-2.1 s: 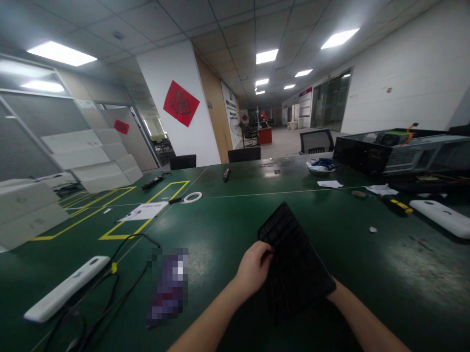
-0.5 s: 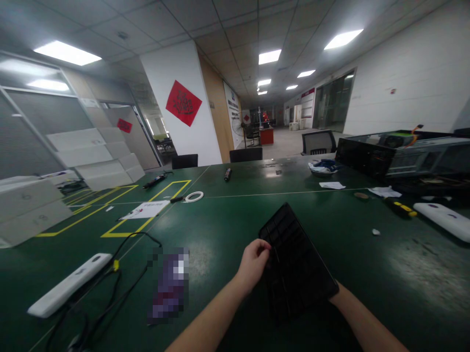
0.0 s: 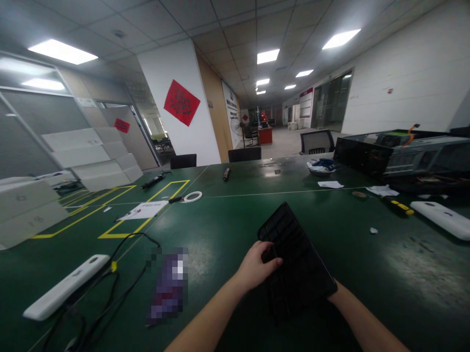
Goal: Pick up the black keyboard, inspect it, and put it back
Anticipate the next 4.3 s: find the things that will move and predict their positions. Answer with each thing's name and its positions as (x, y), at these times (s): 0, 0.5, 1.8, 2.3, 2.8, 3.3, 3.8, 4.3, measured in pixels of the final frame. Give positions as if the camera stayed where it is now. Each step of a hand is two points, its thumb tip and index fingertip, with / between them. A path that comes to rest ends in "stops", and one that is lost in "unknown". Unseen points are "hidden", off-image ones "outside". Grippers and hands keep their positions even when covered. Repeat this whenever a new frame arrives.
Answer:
black keyboard: (295, 264) (264, 235) (217, 220) (217, 220) (220, 219) (222, 217) (278, 256) (286, 265)
black computer mouse: hidden (287, 262) (346, 232) (381, 253) (301, 238) (282, 256) hidden hidden
left hand: (281, 262)/(276, 246) (252, 235)/(247, 230) (174, 234)/(184, 223) (176, 232)/(176, 233) (210, 209)/(208, 211) (221, 218)/(217, 221) (269, 259)/(267, 245) (252, 246)/(254, 246)
right hand: (298, 246)/(289, 244) (284, 268)/(278, 250) (338, 241)/(337, 224) (374, 258)/(379, 251) (301, 241)/(300, 229) (282, 262)/(279, 244) (285, 261)/(279, 250) (289, 249)/(278, 245)

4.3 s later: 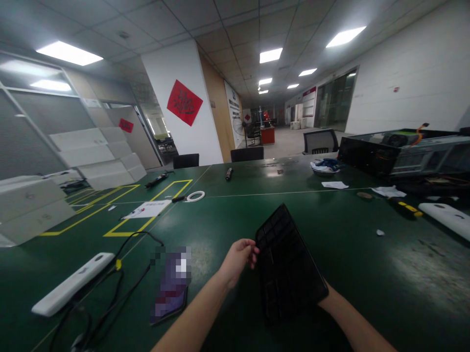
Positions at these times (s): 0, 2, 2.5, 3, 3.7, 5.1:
black keyboard: (289, 266) (291, 267) (291, 266) (282, 257) (184, 216) (187, 218)
black computer mouse: hidden hidden hidden hidden (277, 262) (387, 265)
left hand: (255, 247)/(257, 247) (264, 260)/(270, 259) (269, 261)/(267, 251) (262, 253)/(256, 242) (192, 215)/(183, 221) (187, 235)/(192, 235)

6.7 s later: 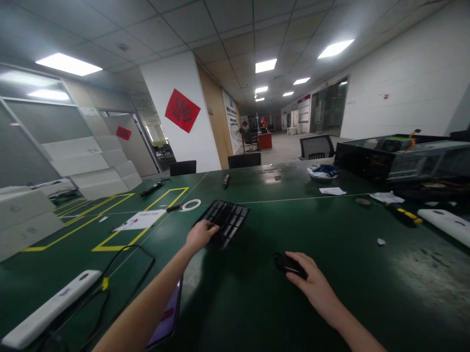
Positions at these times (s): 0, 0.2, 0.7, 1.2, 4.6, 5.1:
black keyboard: (222, 223) (274, 257) (294, 277) stops
black computer mouse: (290, 266) (303, 270) hidden hidden hidden hidden
left hand: (218, 229)/(213, 230) (259, 255)/(255, 248) (275, 278)/(270, 262) (259, 261)/(258, 257) (266, 273)/(267, 269) (279, 287)/(272, 256)
right hand: (293, 273)/(289, 254) (295, 273)/(290, 255) (293, 260)/(285, 263) (293, 257)/(281, 262) unknown

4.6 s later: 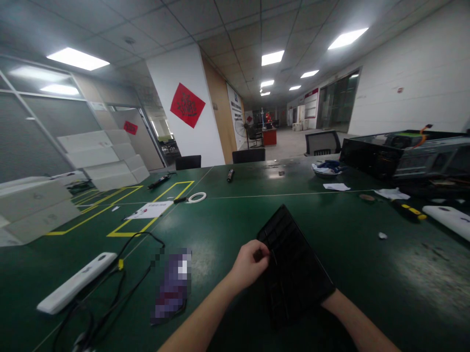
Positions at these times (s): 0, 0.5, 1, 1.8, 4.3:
black keyboard: (295, 267) (295, 267) (289, 260) (182, 218) (183, 219)
black computer mouse: hidden hidden hidden (284, 261) (290, 269)
left hand: (266, 259)/(268, 256) (279, 272)/(273, 245) (273, 258)/(266, 246) (186, 215)/(180, 219) (185, 221)/(180, 222)

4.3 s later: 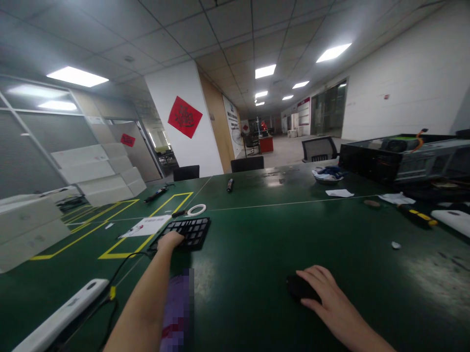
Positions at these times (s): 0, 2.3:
left hand: (185, 237)/(180, 238) (279, 268)/(277, 277)

